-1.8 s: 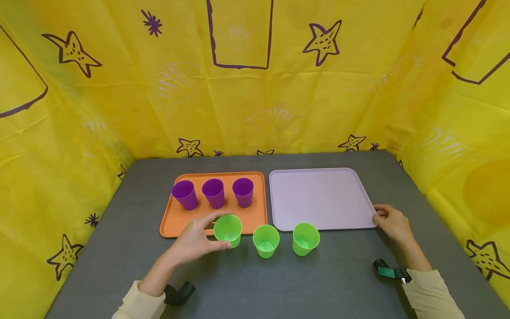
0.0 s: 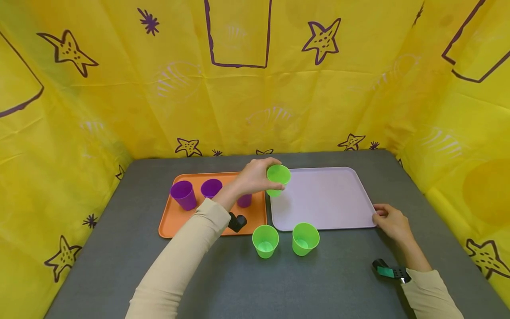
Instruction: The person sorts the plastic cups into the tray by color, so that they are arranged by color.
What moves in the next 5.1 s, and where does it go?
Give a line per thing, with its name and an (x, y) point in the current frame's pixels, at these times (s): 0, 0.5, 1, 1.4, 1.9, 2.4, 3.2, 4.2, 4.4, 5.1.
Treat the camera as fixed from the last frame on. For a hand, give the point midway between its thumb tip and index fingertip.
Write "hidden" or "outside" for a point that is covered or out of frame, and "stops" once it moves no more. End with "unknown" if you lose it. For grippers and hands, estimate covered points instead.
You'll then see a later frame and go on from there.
green plastic cup: (277, 180) (286, 184) (285, 186) stops
left hand: (280, 176) (289, 180) (287, 183) (288, 184) (289, 184) (287, 178) (280, 188) (270, 235) (269, 241) (268, 242)

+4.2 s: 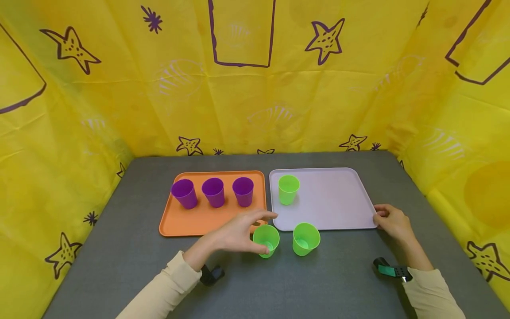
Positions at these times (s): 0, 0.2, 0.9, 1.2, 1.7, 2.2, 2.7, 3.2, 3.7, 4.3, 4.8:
green plastic cup: (266, 240) (266, 240) (266, 240) (266, 239) (266, 233) (274, 220) (291, 204) (308, 189) (316, 180) (321, 177) (324, 181)
left hand: (271, 235) (271, 241) (269, 242) (269, 241) (269, 234) (276, 222) (295, 205) (312, 190) (320, 178) (326, 173) (326, 178)

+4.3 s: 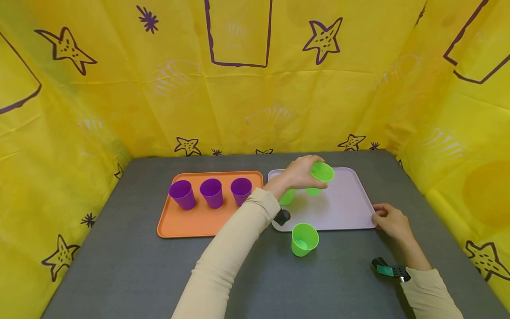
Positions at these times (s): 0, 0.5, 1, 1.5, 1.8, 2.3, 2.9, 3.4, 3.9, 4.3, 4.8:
green plastic cup: (320, 177) (322, 182) (322, 187) stops
left hand: (324, 173) (324, 178) (323, 185) (322, 187) (322, 187) (323, 183) (330, 186) (328, 208) (313, 234) (308, 241) (306, 241)

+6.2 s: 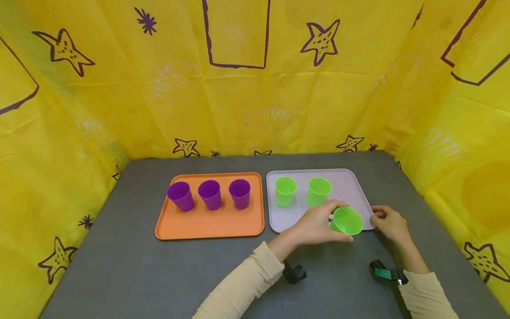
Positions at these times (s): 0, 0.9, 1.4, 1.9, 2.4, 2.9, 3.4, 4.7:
green plastic cup: (346, 222) (360, 200) (357, 196) (355, 190) stops
left hand: (350, 224) (364, 198) (359, 193) (358, 188) (358, 187) (359, 186) (371, 184) (304, 212)

